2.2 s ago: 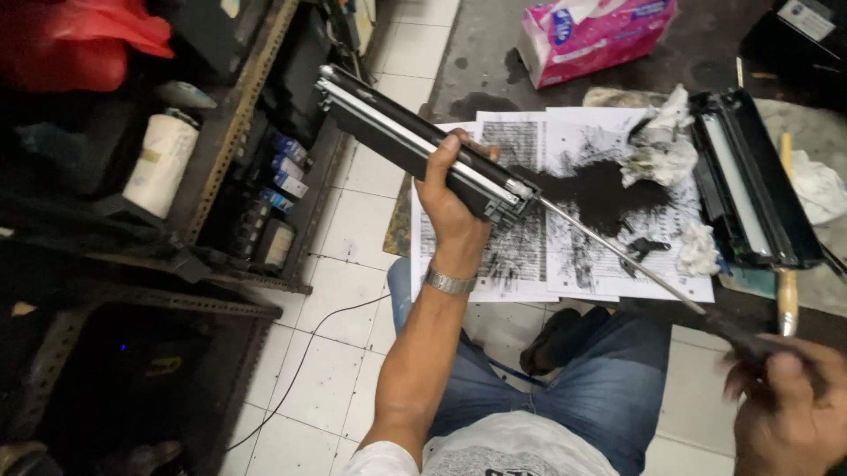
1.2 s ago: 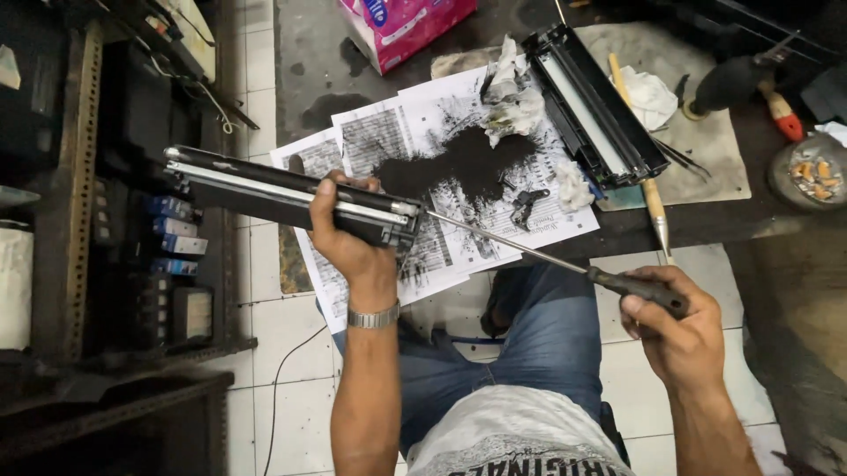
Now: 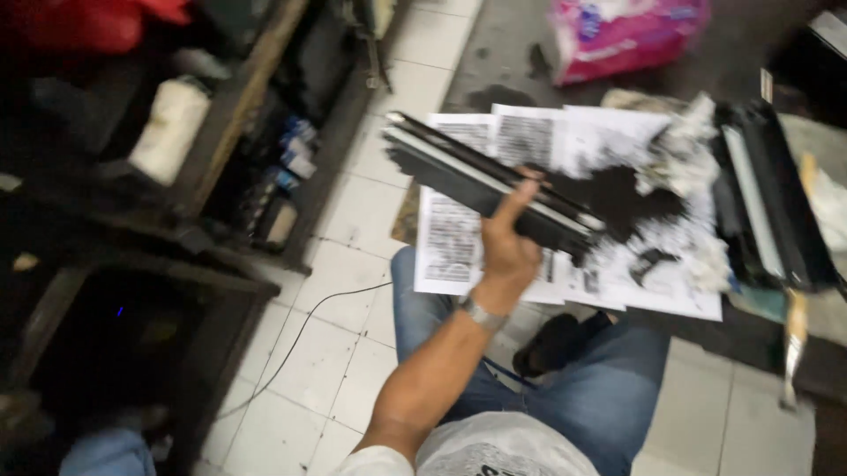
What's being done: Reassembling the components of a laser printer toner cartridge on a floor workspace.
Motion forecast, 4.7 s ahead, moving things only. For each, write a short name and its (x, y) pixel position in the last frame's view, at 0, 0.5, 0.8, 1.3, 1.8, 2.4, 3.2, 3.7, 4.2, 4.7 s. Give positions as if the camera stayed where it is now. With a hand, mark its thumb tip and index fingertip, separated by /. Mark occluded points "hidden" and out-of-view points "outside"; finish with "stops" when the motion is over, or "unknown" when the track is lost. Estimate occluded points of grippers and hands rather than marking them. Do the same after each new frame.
black toner cartridge half with roller and metal blade: (490, 185) (496, 188) (525, 211) (586, 230) (603, 185) (563, 148) (510, 138) (494, 142) (460, 140) (483, 149)
left hand: (527, 187)/(524, 176) (525, 194)/(536, 193) (537, 217)/(553, 237) (515, 215)/(565, 205) (593, 178)/(626, 181) (573, 155)/(549, 118) (552, 177)/(463, 117) (542, 187)/(450, 133) (498, 171)/(426, 127) (512, 178)/(447, 131)

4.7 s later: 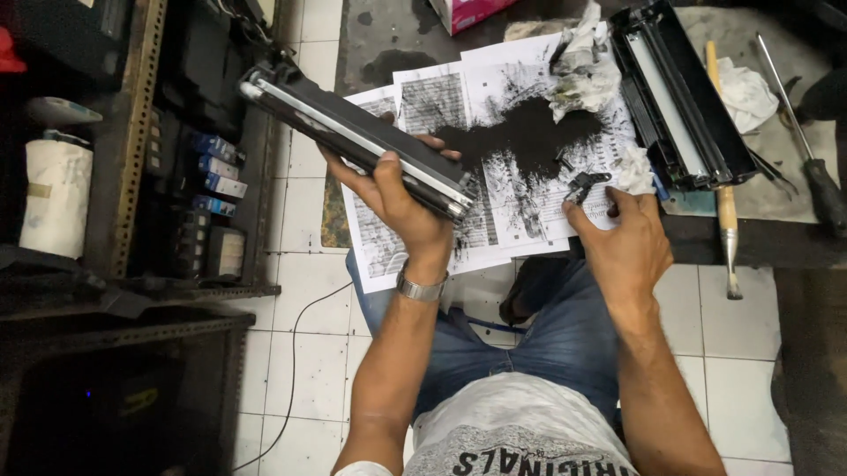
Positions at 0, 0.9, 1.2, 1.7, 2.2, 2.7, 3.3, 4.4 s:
black toner cartridge half with roller and metal blade: (360, 140) (386, 155) (381, 172) (384, 176) (382, 176) (382, 178) stops
small black plastic cartridge end cap: (585, 185) (568, 195) (558, 195) (575, 187) (603, 176) (585, 143) (527, 230) (512, 297)
left hand: (397, 162)/(320, 131) (411, 172)/(352, 146) (404, 189)/(346, 174) (408, 190)/(349, 177) (405, 196)/(354, 171) (405, 200)/(354, 174) (405, 203)/(358, 179) (413, 192)/(357, 175)
right hand: (567, 207)/(612, 195) (542, 212)/(578, 188) (536, 226)/(579, 191) (557, 223)/(601, 184) (568, 225)/(629, 173) (553, 203)/(613, 135) (531, 270)/(536, 210) (537, 314)/(526, 283)

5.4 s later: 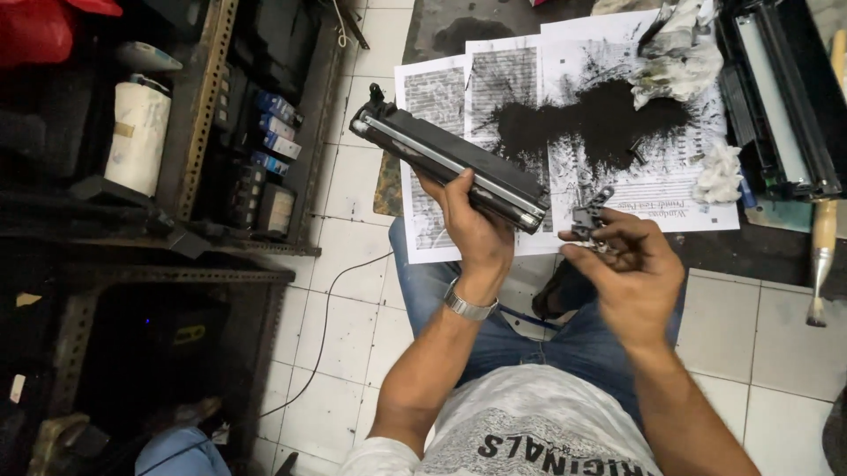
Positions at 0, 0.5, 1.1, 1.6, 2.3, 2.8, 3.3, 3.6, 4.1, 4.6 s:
black toner cartridge half with roller and metal blade: (450, 164) (442, 166) (444, 172) (448, 174) (440, 170) (433, 166) (421, 157) (454, 152) (446, 150) (427, 142)
small black plastic cartridge end cap: (589, 221) (565, 213) (564, 214) (570, 216) (574, 221) (571, 231) (574, 234) (541, 226) (525, 248) (481, 212)
left hand: (472, 177)/(427, 152) (463, 174)/(409, 159) (470, 176)/(403, 166) (476, 179)/(406, 166) (475, 190)/(404, 161) (473, 184)/(394, 159) (477, 180)/(391, 153) (469, 162)/(431, 130) (455, 176)/(438, 147) (430, 154)/(427, 140)
right hand: (576, 248)/(607, 234) (547, 249)/(583, 207) (542, 236)/(584, 209) (545, 239)/(588, 210) (547, 260)/(591, 236) (547, 268)/(585, 240) (558, 266)/(576, 242) (558, 252)/(590, 204) (511, 264)/(553, 197) (654, 188)/(662, 181)

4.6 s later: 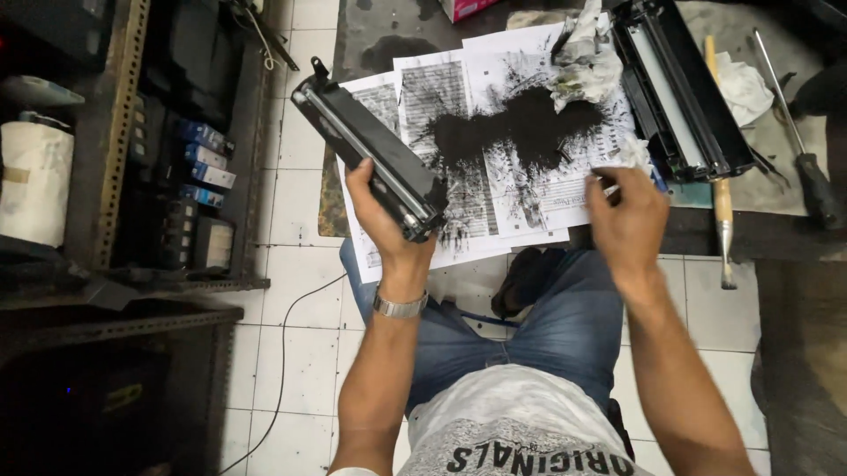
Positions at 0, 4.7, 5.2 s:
black toner cartridge half with roller and metal blade: (369, 156) (382, 113) (379, 111)
small black plastic cartridge end cap: (429, 219) (428, 159) (424, 158)
left hand: (373, 167)/(369, 154) (378, 124)/(391, 118) (371, 124)/(386, 118)

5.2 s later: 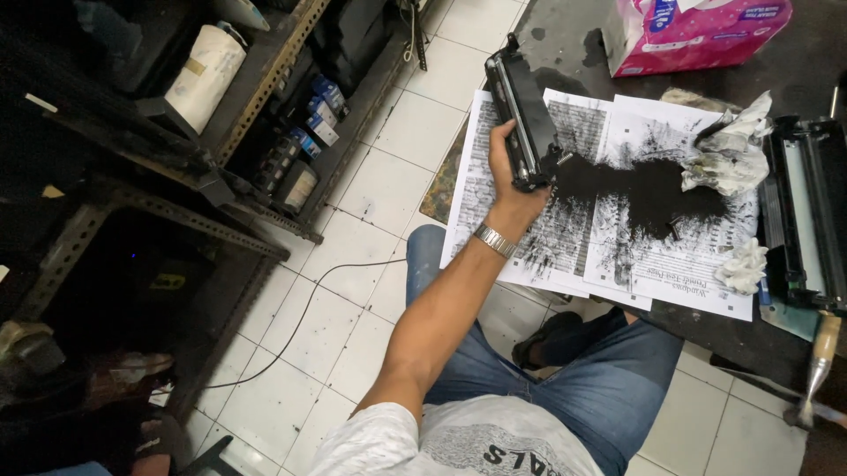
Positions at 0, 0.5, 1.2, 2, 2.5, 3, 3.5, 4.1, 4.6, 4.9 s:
long screwdriver with black handle: hidden hidden (614, 307) (612, 309) (615, 318) (600, 325) (601, 314) (602, 332) stops
small black plastic cartridge end cap: (544, 173) (544, 172) (550, 174) (556, 177) (563, 186) (569, 193) stops
left hand: (511, 125)/(524, 126) (511, 122)/(523, 124) (518, 124)/(529, 125) (522, 128)/(531, 130) (529, 130)/(534, 119) (534, 135)/(534, 105) (525, 138)/(498, 92) (529, 137)/(507, 93) (528, 137)/(510, 94) (526, 137)/(516, 96)

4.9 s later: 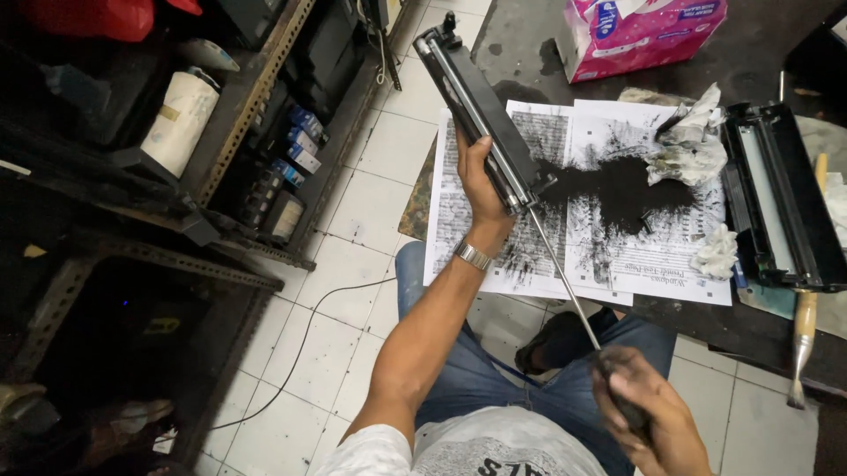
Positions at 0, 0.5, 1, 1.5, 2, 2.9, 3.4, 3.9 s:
black toner cartridge half with roller and metal blade: (478, 116) (479, 116) (477, 123) (486, 125) (480, 125) (496, 132) (531, 179) (557, 229)
long screwdriver with black handle: (588, 325) (588, 321) (589, 307) (590, 318) (587, 316) (618, 368) outside hidden
small black plastic cartridge end cap: (532, 197) (535, 199) (531, 205) (536, 208) (531, 213) (540, 227) (474, 261) (454, 249)
left hand: (487, 144)/(473, 105) (492, 145)/(466, 104) (491, 151)/(465, 111) (499, 156)/(472, 112) (495, 154)/(464, 115) (511, 167)/(475, 130) (507, 188)/(521, 164) (527, 208)/(554, 210)
right hand: (619, 373)/(597, 363) (603, 377)/(611, 360) (611, 367)/(626, 346) (614, 377)/(617, 365) (608, 370)/(614, 351) (651, 407)/(631, 403) outside outside

